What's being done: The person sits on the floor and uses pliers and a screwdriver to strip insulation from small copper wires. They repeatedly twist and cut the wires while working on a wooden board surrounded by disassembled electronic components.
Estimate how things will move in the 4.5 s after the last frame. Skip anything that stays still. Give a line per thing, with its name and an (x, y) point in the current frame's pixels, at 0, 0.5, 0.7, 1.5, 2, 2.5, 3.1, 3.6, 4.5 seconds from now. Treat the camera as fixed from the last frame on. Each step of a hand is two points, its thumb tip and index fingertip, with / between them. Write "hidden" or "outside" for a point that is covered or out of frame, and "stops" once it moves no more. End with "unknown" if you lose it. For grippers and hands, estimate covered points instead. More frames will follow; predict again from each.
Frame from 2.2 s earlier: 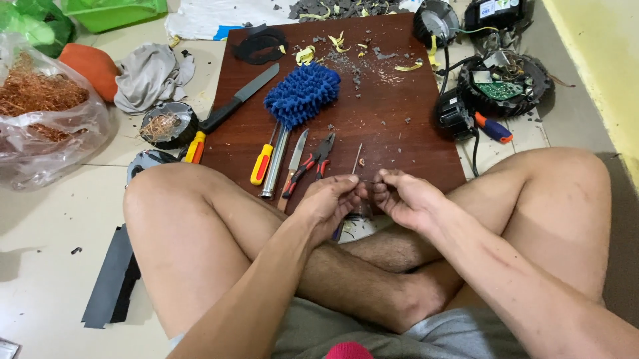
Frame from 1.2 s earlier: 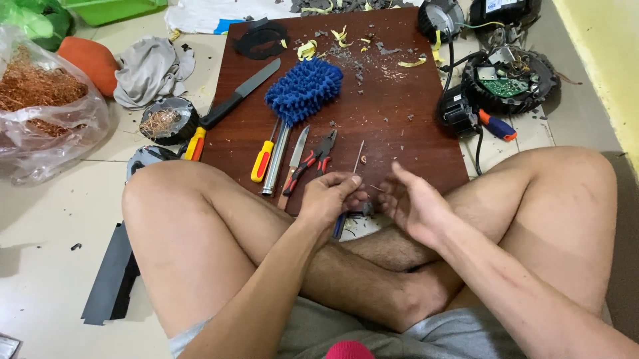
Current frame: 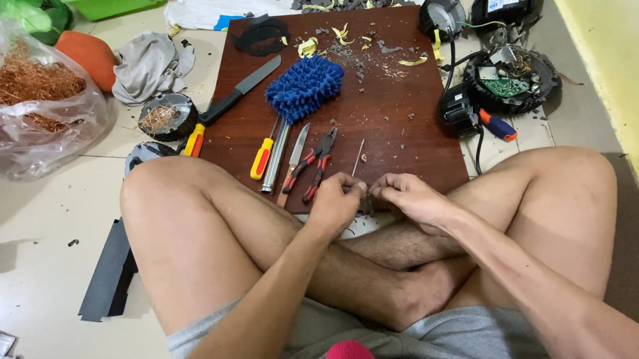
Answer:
thin copper wire strand: (367, 191) (370, 197) (365, 191) (371, 184) (367, 180) (360, 179) (371, 190) (376, 186) (367, 198)
left hand: (363, 190)/(363, 190) (369, 202)/(368, 201) (358, 184)/(362, 190) (359, 178)/(361, 189) (347, 172)/(346, 175) (355, 183)/(353, 187) (366, 197)/(365, 199) (362, 208)/(362, 210) (363, 197)/(363, 192)
right hand: (371, 192)/(368, 195) (373, 184)/(371, 194) (373, 192)/(372, 199) (385, 185)/(382, 191) (386, 183)/(388, 193) (372, 168)/(367, 160) (380, 180)/(381, 192) (390, 167)/(390, 176) (361, 209)/(373, 221)

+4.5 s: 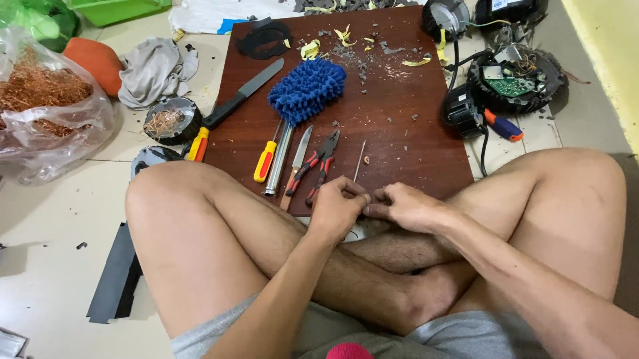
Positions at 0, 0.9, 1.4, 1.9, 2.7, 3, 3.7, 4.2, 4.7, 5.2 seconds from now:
thin copper wire strand: (368, 200) (371, 196) (370, 189) (382, 183) (371, 178) (381, 189) (362, 184) (341, 173) (298, 173) hidden
left hand: (364, 200)/(364, 194) (368, 197)/(364, 195) (348, 186)/(352, 189) (356, 177)/(352, 185) (344, 179)/(345, 173) (372, 201)/(377, 195) (351, 185)/(355, 190) (348, 170)/(360, 171) (289, 161)/(297, 163) (111, 81)/(131, 94)
right hand: (362, 212)/(374, 223) (381, 180)/(378, 182) (390, 178)/(384, 175) (404, 168)/(398, 166) (400, 166)/(389, 171) (387, 171)/(383, 171) (369, 154)/(361, 152) (343, 165)/(336, 161) (324, 149)/(322, 155) (360, 170)/(366, 163)

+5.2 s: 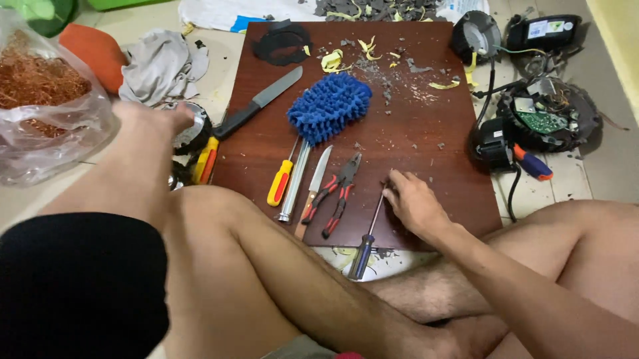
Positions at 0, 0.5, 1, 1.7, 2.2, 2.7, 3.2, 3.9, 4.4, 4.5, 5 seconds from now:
small wooden-handled knife: (313, 189) (313, 189) (313, 189) (313, 189) (313, 189) (313, 189) (313, 189) (319, 180) (317, 182) (319, 185) (366, 188)
small copper-wound coil: (387, 184) (405, 195) (397, 217) (390, 220) (383, 224) (394, 215) (393, 214) (407, 203) (397, 193) (397, 193) (407, 198)
left hand: (126, 82)/(146, 94) (364, 187)/(363, 173) (389, 221)/(393, 209) (385, 226)/(390, 223) (376, 217)/(379, 215) (387, 218)/(390, 209) (385, 217)/(390, 211) (351, 200)/(333, 180) (313, 175)/(312, 186) (312, 180)/(309, 189) (374, 193)/(375, 186)
right hand: (385, 194)/(391, 185) (412, 196)/(410, 195) (404, 215)/(396, 210) (395, 216)/(387, 223) (395, 227)/(389, 227) (403, 221)/(397, 215) (400, 222)/(397, 213) (408, 204)/(410, 202) (406, 207)/(406, 201) (406, 207)/(406, 198) (406, 200)/(409, 192)

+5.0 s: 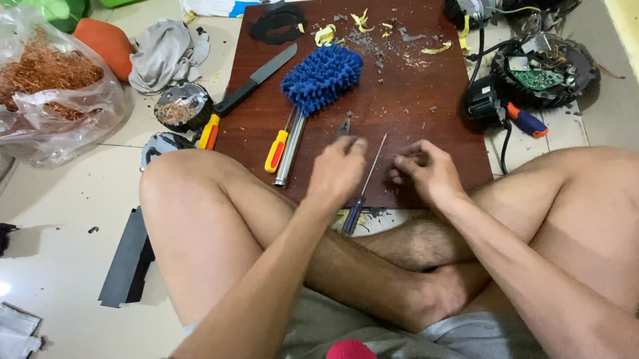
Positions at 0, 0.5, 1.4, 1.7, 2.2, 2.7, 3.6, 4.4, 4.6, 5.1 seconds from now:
red and black pliers: (339, 140) (339, 140) (339, 140) (339, 140) (339, 140) (344, 150) (376, 156) (335, 159) stops
small wooden-handled knife: (348, 148) (405, 157) (409, 165) (339, 147) (303, 157) stops
blue-handled screwdriver: (365, 185) (365, 185) (365, 185) (365, 185) (367, 182) (380, 171) stops
small copper-wound coil: (393, 163) (414, 156) (417, 157) (412, 161) (402, 163) (396, 164) (410, 148) (379, 177) stops
left hand: (356, 152)/(360, 149) (401, 166)/(407, 159) (410, 172)/(410, 156) (348, 153)/(345, 145) (356, 203)/(355, 186) (346, 178)/(322, 161) (358, 182)/(355, 169) (377, 180)/(382, 172) (378, 183)/(381, 174) (379, 187)/(380, 180)
right hand: (392, 163)/(396, 156) (424, 155)/(419, 152) (428, 158)/(428, 154) (417, 157)/(410, 154) (403, 163)/(404, 158) (402, 163)/(399, 155) (419, 150)/(415, 145) (386, 177)/(382, 171) (385, 180)/(384, 176) (388, 182)/(386, 174)

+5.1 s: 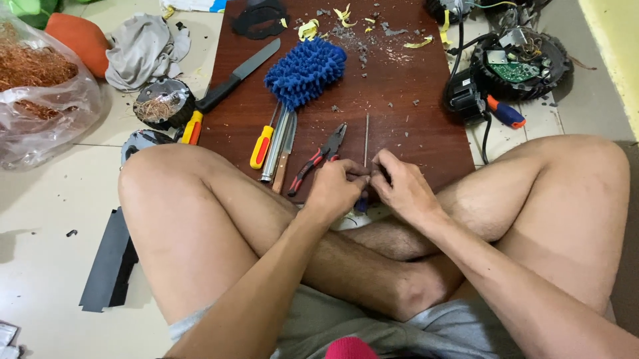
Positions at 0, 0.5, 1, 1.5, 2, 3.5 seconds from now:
red and black pliers: (321, 155) (321, 155) (321, 155) (323, 156) (366, 164) (393, 122)
small copper-wound coil: (368, 176) (367, 168) (377, 165) (395, 146) (396, 147) (389, 86)
left hand: (366, 181)/(367, 175) (364, 167)/(365, 171) (353, 171)/(350, 161) (314, 167)/(306, 162) (347, 182)/(342, 173) (401, 157)/(385, 148)
right hand: (374, 177)/(372, 169) (372, 173)/(370, 160) (380, 164)/(379, 166) (399, 148)/(398, 146) (399, 149)/(402, 145) (384, 192)/(376, 170)

